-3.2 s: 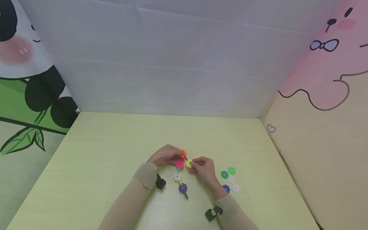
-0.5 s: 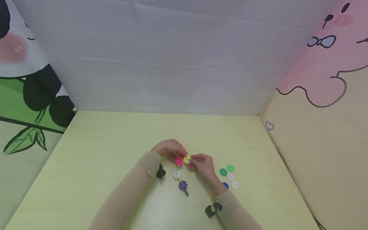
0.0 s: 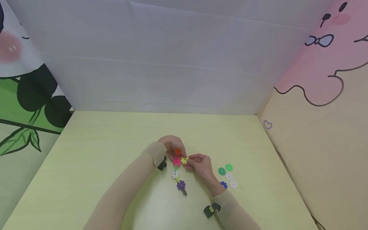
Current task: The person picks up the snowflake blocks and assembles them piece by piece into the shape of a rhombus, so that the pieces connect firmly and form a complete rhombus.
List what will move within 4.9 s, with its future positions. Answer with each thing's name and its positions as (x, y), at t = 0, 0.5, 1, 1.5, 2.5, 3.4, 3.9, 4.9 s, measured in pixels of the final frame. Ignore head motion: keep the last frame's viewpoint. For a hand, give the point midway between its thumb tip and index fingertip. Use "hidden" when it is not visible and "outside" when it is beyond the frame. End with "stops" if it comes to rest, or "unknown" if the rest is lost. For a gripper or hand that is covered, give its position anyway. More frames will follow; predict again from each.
red snowflake block: (181, 156) (178, 155) (175, 155) (172, 156) (170, 157) (171, 159) stops
yellow snowflake block: (184, 160) (182, 159) (180, 157) (178, 156) (175, 156) (176, 157) stops
light green snowflake block: (229, 167) (229, 167) (229, 167) (229, 167) (230, 167) (187, 157) (182, 158) (181, 158)
left hand: (180, 156) (177, 156) (175, 156) (172, 155) stops
right hand: (183, 159) (194, 158) (215, 156) (226, 163) (225, 164) (184, 157) (179, 159) (178, 161)

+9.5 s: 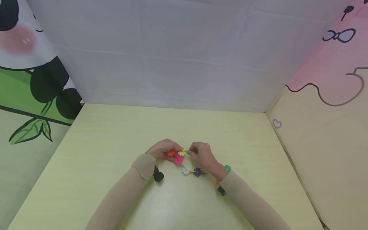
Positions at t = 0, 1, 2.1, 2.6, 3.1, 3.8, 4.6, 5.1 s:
teal green snowflake block: (228, 168) (228, 168) (228, 168) (228, 168) (225, 166) (205, 151) (190, 150) (190, 150)
right hand: (183, 153) (182, 149) (201, 151) (221, 167) (221, 164) (202, 149) (187, 148) (186, 148)

